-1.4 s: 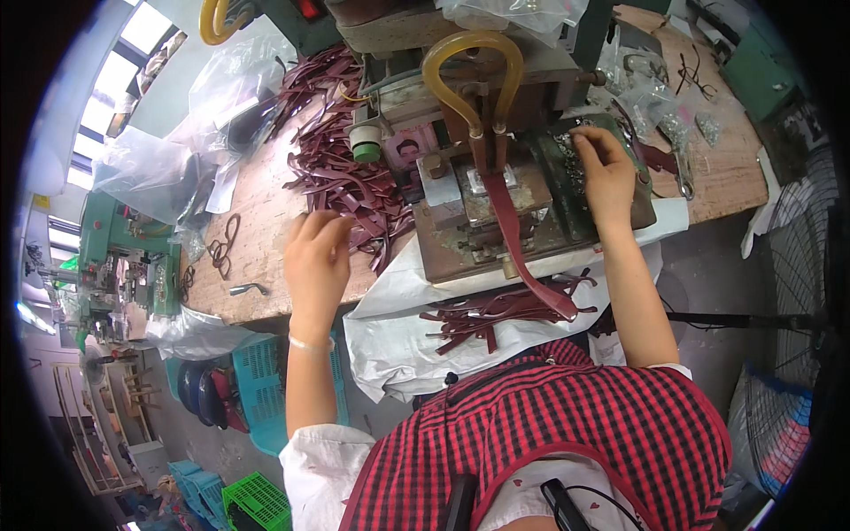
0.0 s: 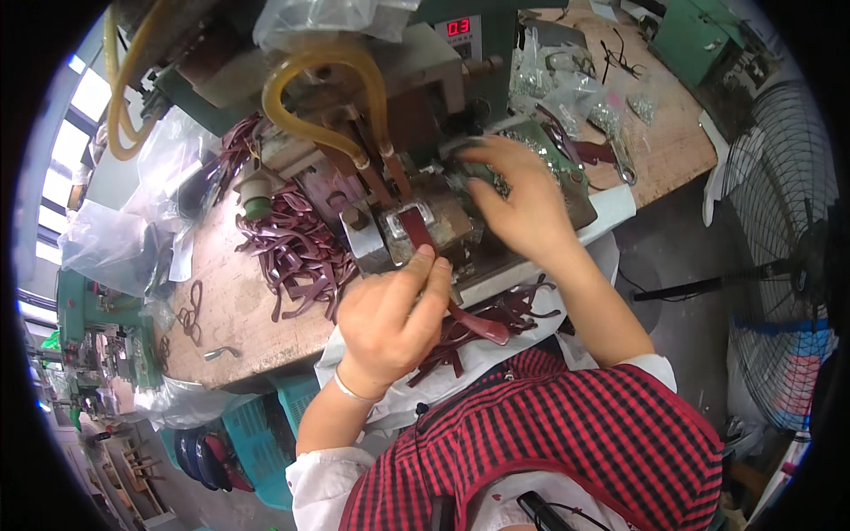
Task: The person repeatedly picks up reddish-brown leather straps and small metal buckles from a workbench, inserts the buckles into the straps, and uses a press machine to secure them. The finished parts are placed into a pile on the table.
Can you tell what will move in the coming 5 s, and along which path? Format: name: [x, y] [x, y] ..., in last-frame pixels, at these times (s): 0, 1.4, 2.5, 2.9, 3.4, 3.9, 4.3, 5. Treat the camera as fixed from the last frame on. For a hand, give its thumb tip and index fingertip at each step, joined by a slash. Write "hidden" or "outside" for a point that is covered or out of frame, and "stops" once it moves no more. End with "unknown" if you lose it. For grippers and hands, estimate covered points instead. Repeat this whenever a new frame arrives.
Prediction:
left hand: [428, 285]/[438, 265] [304, 289]/[306, 279] [448, 275]/[442, 273] [444, 280]/[443, 270] [289, 294]/[285, 284] [282, 311]/[283, 305] [296, 256]/[303, 257] [444, 281]/[441, 274]
right hand: [479, 188]/[472, 161] [568, 191]/[567, 180] [507, 183]/[504, 162] [512, 143]/[513, 139] [531, 154]/[532, 148] [571, 197]/[571, 187] [422, 198]/[421, 167] [519, 155]/[527, 119]

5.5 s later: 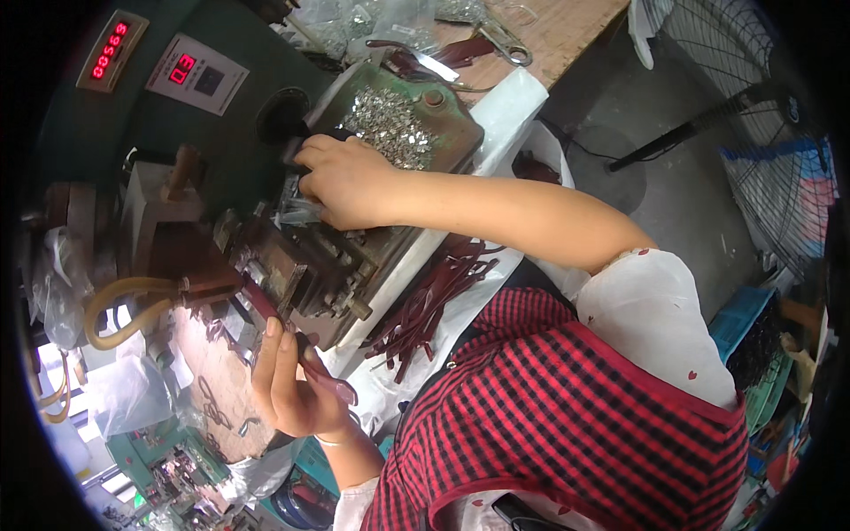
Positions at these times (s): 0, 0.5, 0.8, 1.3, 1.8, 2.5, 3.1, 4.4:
reddish-brown strap: hidden hidden hidden hidden [132, 377] [292, 340] [291, 348] [291, 348]
left hand: [300, 347]/[283, 338] [272, 371]/[264, 356] [256, 360]/[250, 350] [261, 366]/[253, 355] [136, 386]/[141, 350] [326, 310]/[304, 312] [300, 409]/[287, 409] [223, 353]/[229, 347]
right hand: [327, 201]/[313, 192] [336, 174]/[323, 165] [329, 194]/[321, 198] [320, 173]/[320, 161] [251, 275]/[232, 213] [390, 132]/[389, 118] [395, 118]/[388, 111] [263, 252]/[250, 211]

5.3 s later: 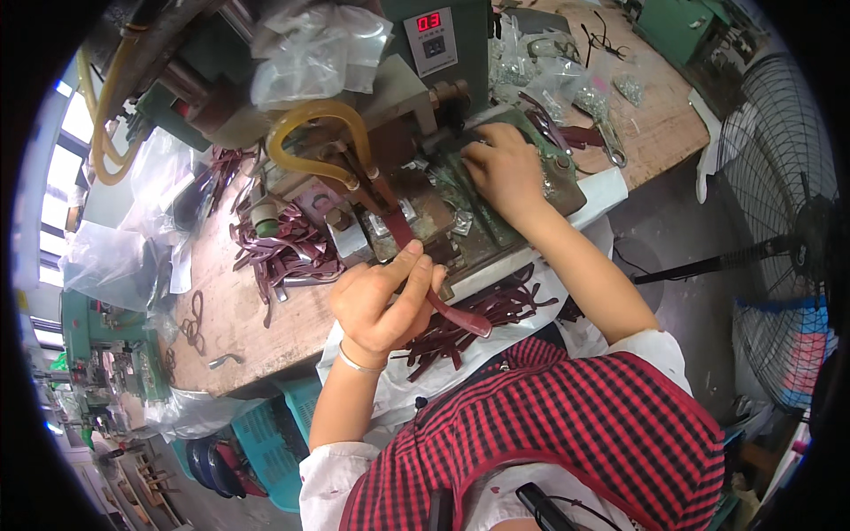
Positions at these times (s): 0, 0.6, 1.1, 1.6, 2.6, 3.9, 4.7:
reddish-brown strap: hidden hidden hidden hidden [422, 264] [470, 272] [432, 268]
left hand: [432, 268]/[429, 262] [316, 296]/[316, 284] [305, 291]/[306, 279] [295, 298]/[294, 293] [400, 259]/[416, 249] [298, 288]/[290, 287] [304, 300]/[298, 296]
right hand: [476, 165]/[475, 155] [493, 156]/[492, 146] [556, 193]/[552, 181] [408, 198]/[407, 166] [518, 163]/[522, 157] [578, 194]/[579, 184] [400, 210]/[403, 163]

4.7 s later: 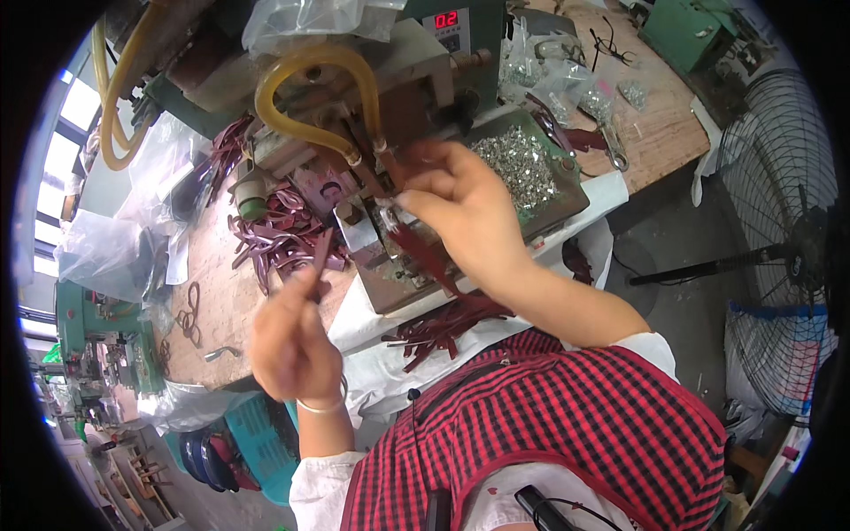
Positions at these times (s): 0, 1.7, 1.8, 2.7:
reddish-brown strap: [313, 276] [251, 220] [250, 225] [425, 281]
left hand: [308, 299]/[303, 295] [246, 220]/[246, 216] [244, 221]/[247, 217] [427, 284]/[429, 272]
right hand: [406, 208]/[409, 161] [401, 200]/[404, 156] [400, 201]/[402, 157] [482, 236]/[480, 227]

